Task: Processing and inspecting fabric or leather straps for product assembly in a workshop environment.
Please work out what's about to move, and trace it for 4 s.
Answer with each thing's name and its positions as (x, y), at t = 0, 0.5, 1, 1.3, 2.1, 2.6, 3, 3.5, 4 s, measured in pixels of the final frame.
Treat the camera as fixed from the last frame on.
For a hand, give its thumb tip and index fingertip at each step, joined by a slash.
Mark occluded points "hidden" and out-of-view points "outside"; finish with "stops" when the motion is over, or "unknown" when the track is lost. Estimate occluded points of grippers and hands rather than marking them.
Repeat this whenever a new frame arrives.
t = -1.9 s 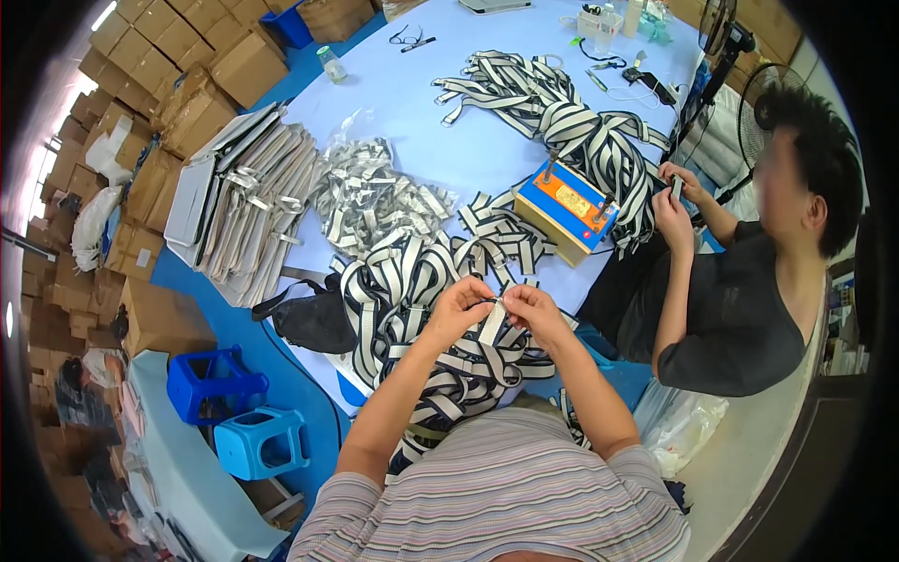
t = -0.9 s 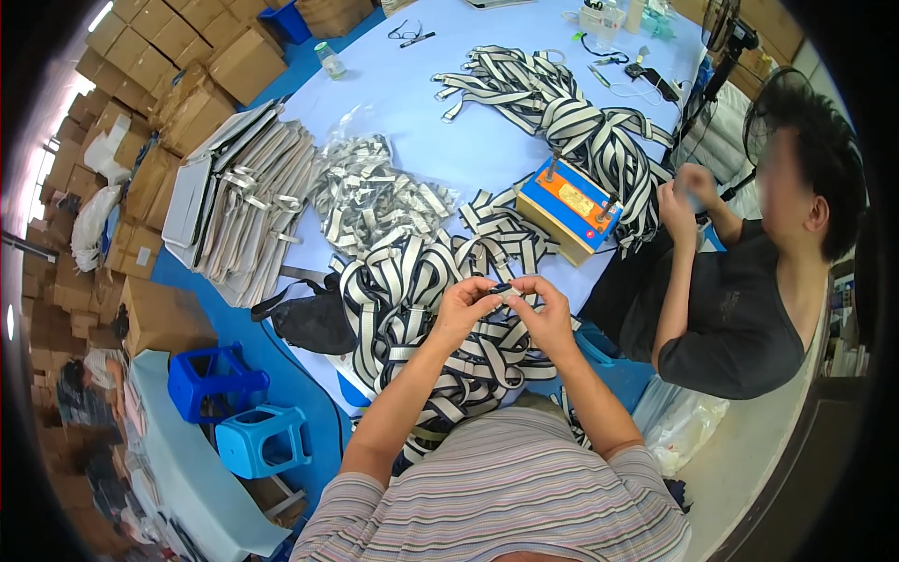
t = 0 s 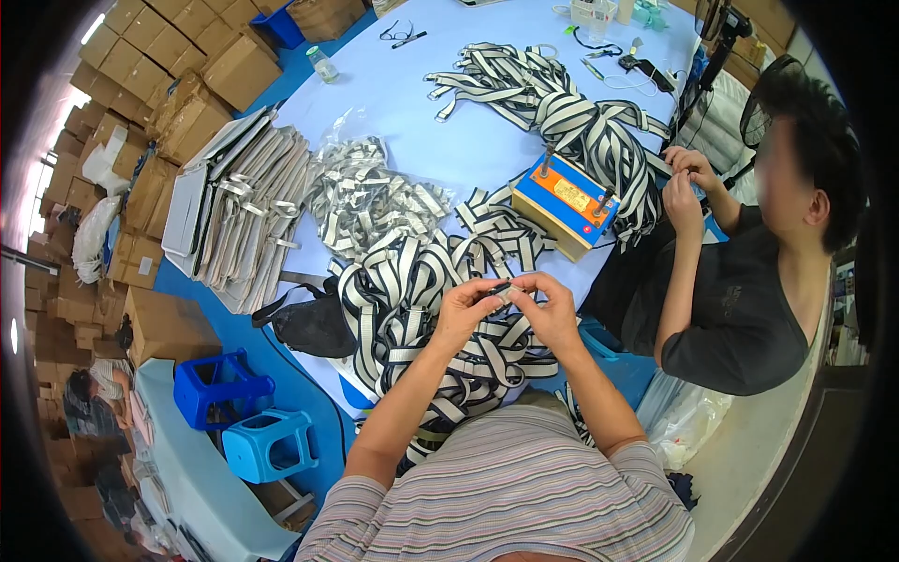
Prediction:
black-edged white strap with folded end: (503, 291) (504, 288) (505, 287) (508, 288) (505, 293) (537, 261) (553, 215) (564, 191) (562, 186)
left hand: (500, 299)/(502, 285) (502, 295)/(502, 286) (502, 298)/(501, 287) (505, 297)/(504, 287) (498, 297)/(494, 289) (532, 266)/(533, 259) (552, 217)/(554, 213) (561, 189)/(561, 191) (562, 184)/(561, 184)
right hand: (513, 295)/(514, 286) (516, 291)/(518, 283) (517, 291)/(520, 285) (519, 292)/(522, 286) (516, 297)/(517, 287) (548, 262)/(550, 258) (565, 219)/(565, 214) (577, 246)/(575, 238) (577, 253)/(572, 244)

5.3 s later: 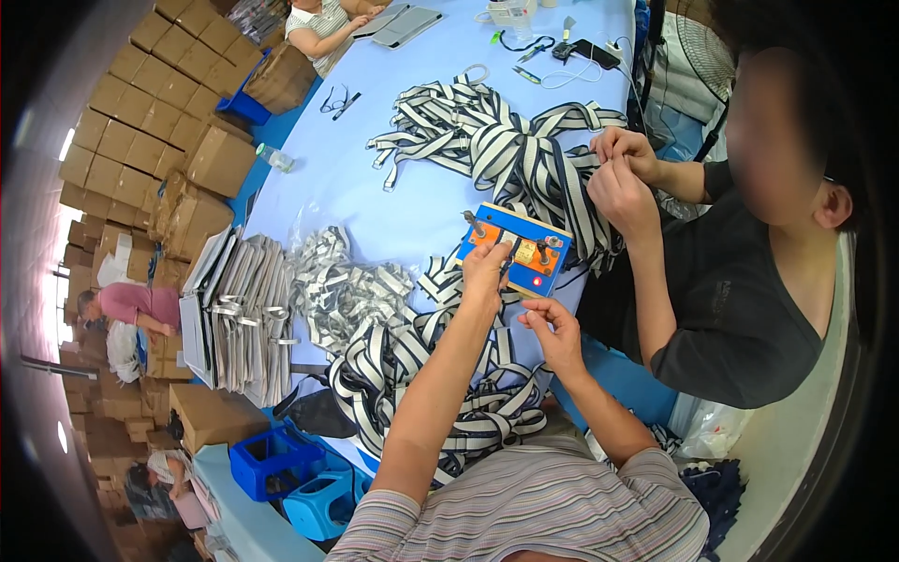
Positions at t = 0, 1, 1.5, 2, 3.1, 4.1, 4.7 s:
black-edged white strap with folded end: (508, 246) (507, 243) (507, 243) (509, 242) (451, 347) (438, 413) (440, 434)
left hand: (509, 242)/(508, 247) (507, 241)/(506, 241) (506, 239)/(506, 239) (507, 239)/(506, 239) (453, 354)/(450, 348) (442, 412)/(431, 403) (445, 435)/(425, 423)
right hand: (532, 313)/(526, 305) (539, 315)/(533, 307) (540, 317)/(534, 309) (543, 318)/(538, 309) (463, 360)/(469, 347) (446, 425)/(446, 411) (452, 443)/(448, 432)

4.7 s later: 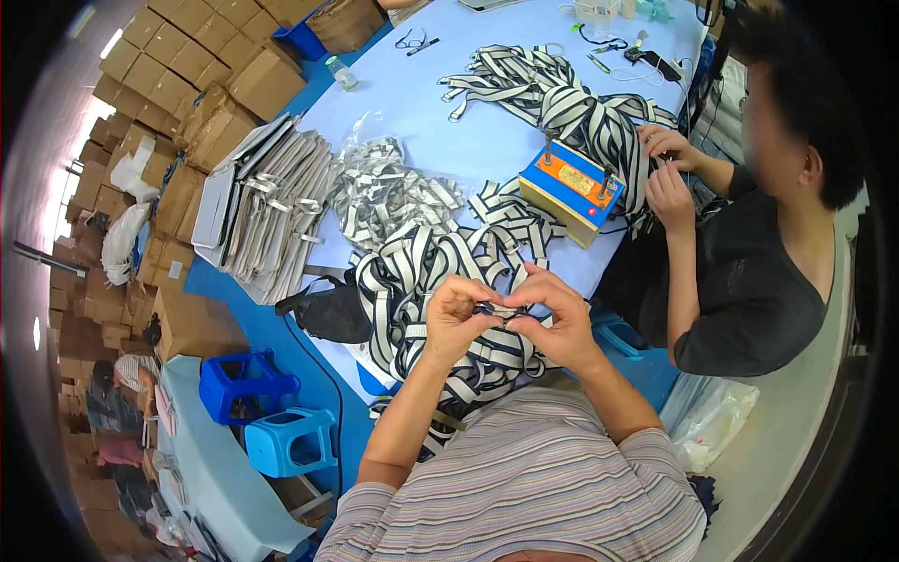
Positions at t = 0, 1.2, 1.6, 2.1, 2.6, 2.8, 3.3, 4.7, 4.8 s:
black-edged white strap with folded end: (499, 311) (553, 188) (568, 181) (571, 175) (573, 178) (575, 177) (576, 179) (486, 244) (481, 253)
left hand: (498, 319)/(485, 296) (549, 186)/(549, 183) (565, 176)/(565, 175) (570, 169)/(568, 172) (572, 172)/(569, 176) (574, 171)/(570, 175) (576, 173)/(571, 177) (488, 253)/(485, 246) (480, 259)/(476, 249)
right hand: (510, 321)/(513, 303) (557, 197)/(556, 191) (580, 235)/(581, 222) (574, 246)/(570, 237) (572, 245)/(566, 238) (570, 247)/(564, 239) (568, 249)/(563, 242) (517, 233)/(502, 203) (521, 249)/(516, 208)

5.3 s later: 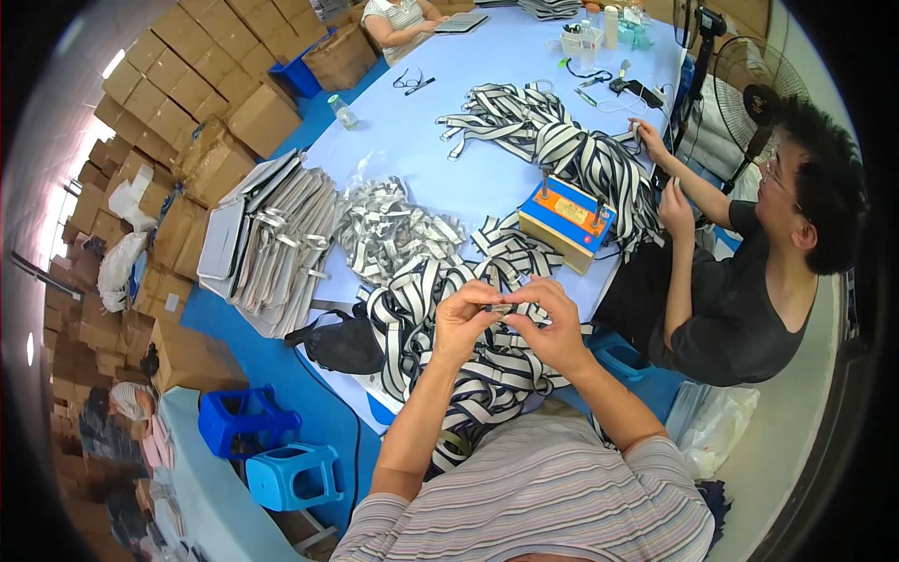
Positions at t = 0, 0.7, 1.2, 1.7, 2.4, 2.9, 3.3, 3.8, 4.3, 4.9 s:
black-edged white strap with folded end: (500, 308) (507, 313) (517, 318) (514, 322) (455, 303) hidden hidden hidden hidden hidden
long striped strap with metal buckle: hidden hidden hidden hidden hidden (557, 372) (547, 361) (479, 285) (495, 294) (498, 313)
short black-edged white strap piece: hidden hidden hidden hidden hidden hidden hidden (518, 280) (536, 288) (528, 307)
left hand: (498, 316)/(493, 302) (507, 320)/(496, 306) (514, 330)/(509, 315) (515, 332)/(511, 305) (462, 308)/(446, 286) (561, 374)/(554, 360) (551, 369)/(545, 357) (476, 289)/(481, 297) (497, 305)/(495, 297) (506, 310)/(510, 298)
right hand: (509, 317)/(515, 301) (520, 321)/(522, 308) (530, 323)/(532, 311) (535, 324)/(531, 315) (579, 299)/(574, 294) (552, 321)/(548, 318) (515, 285)/(511, 281) (537, 289)/(530, 279) (544, 290)/(549, 285) (543, 311)/(543, 312)

